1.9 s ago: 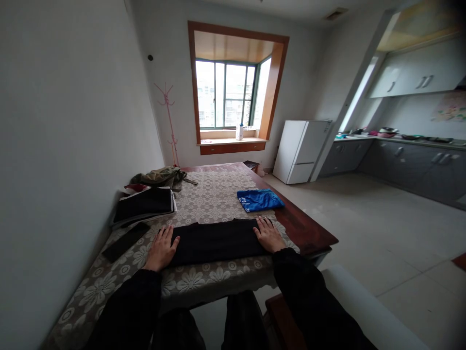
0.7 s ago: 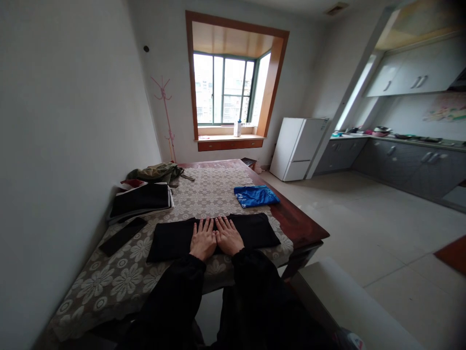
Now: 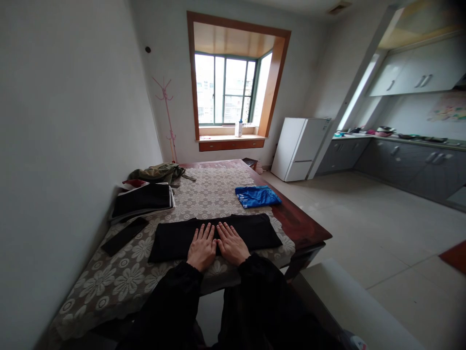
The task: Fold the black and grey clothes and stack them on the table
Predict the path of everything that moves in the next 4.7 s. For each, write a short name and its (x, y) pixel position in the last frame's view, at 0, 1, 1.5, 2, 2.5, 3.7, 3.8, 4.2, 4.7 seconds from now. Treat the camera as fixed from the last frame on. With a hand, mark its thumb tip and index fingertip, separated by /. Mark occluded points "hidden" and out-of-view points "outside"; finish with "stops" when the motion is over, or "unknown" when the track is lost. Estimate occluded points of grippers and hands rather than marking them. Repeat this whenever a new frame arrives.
left hand: (214, 242)/(214, 227) (214, 267)/(214, 245) (213, 266)/(213, 245) (214, 270)/(217, 250) (211, 268)/(214, 249) (178, 273)/(178, 251) (177, 273)/(176, 251) (179, 273)/(179, 252) (211, 240)/(212, 226)
right hand: (218, 241)/(216, 227) (219, 266)/(217, 246) (219, 266)/(217, 246) (220, 271)/(216, 251) (222, 268)/(217, 249) (255, 256)/(258, 238) (255, 256)/(258, 238) (255, 261)/(259, 241) (216, 237)/(216, 225)

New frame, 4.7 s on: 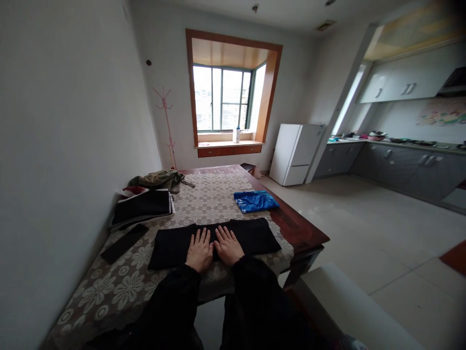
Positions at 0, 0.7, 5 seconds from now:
left hand: (210, 245)/(211, 232) (211, 240)/(210, 227) (187, 233)/(188, 224)

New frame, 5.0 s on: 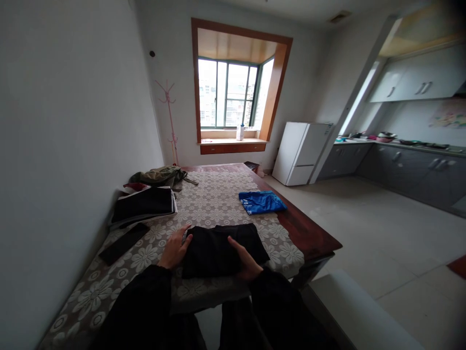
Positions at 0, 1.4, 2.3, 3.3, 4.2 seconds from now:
plain black garment: (221, 250) (230, 246) stops
left hand: (190, 235)/(191, 225) (202, 254)/(204, 237) (199, 247)/(201, 233) (207, 230)/(205, 228) (209, 231)/(205, 230)

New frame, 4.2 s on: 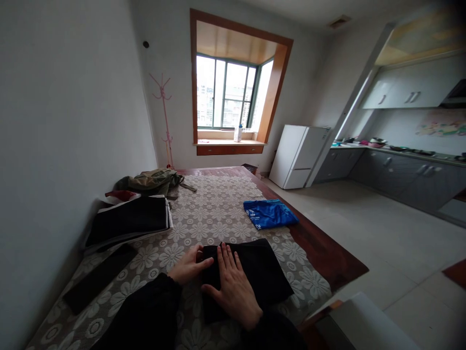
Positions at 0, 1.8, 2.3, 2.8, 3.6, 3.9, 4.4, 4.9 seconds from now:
plain black garment: (245, 277) (236, 279) (234, 268) (243, 242) (267, 195) (264, 196) (268, 208) (267, 212)
left hand: (215, 260)/(209, 255) (208, 265)/(211, 261) (210, 249)/(209, 242) (211, 250)/(201, 235) (209, 246)/(209, 242) (209, 246)/(208, 242) (208, 246)/(208, 243) (207, 246)/(204, 238)
right hand: (204, 285)/(218, 248) (267, 270)/(258, 255) (265, 259)/(260, 244) (265, 220)/(256, 206) (272, 178)/(266, 168) (273, 180)/(268, 171) (283, 197)/(279, 187) (273, 201)/(273, 195)

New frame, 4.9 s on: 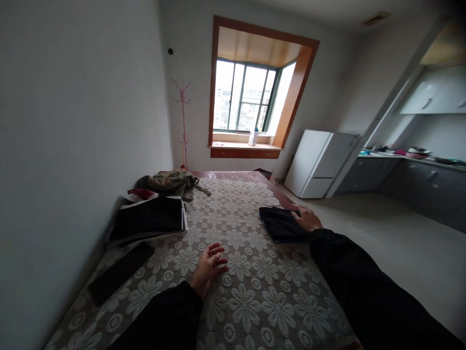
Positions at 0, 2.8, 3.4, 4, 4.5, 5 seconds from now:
plain black garment: (283, 223) (306, 226) stops
black garment with white stripe: (148, 218) (214, 242) (213, 239) (224, 237) stops
left hand: (222, 254)/(219, 246) (192, 230)/(205, 233) (200, 234)/(208, 236) (185, 231)/(182, 225) (177, 228)/(175, 217) (183, 234)/(186, 223)
right hand: (293, 212)/(292, 206) (207, 267)/(206, 239) (235, 229)/(229, 227) (275, 219)/(275, 218) (276, 225)/(275, 214) (265, 224)/(260, 212)

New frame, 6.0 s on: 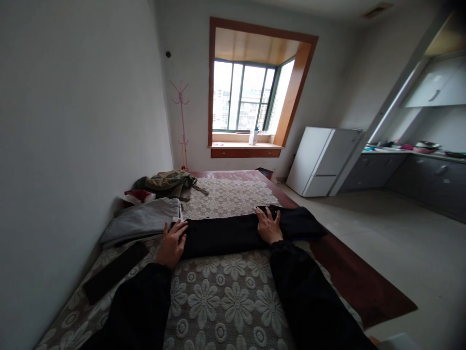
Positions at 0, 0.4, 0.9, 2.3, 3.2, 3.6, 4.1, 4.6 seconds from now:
left hand: (184, 235)/(190, 226) (184, 235)/(191, 231) (182, 246)/(183, 248) (172, 242)/(179, 240) (176, 236)/(181, 227) (178, 243)/(185, 237) (175, 243)/(181, 240) (177, 260)/(184, 264)
right hand: (262, 224)/(254, 210) (262, 226)/(249, 214) (262, 226)/(248, 213) (274, 222)/(273, 216) (271, 218)/(272, 215) (274, 217)/(274, 214) (276, 212)/(272, 215) (276, 223)/(272, 218)

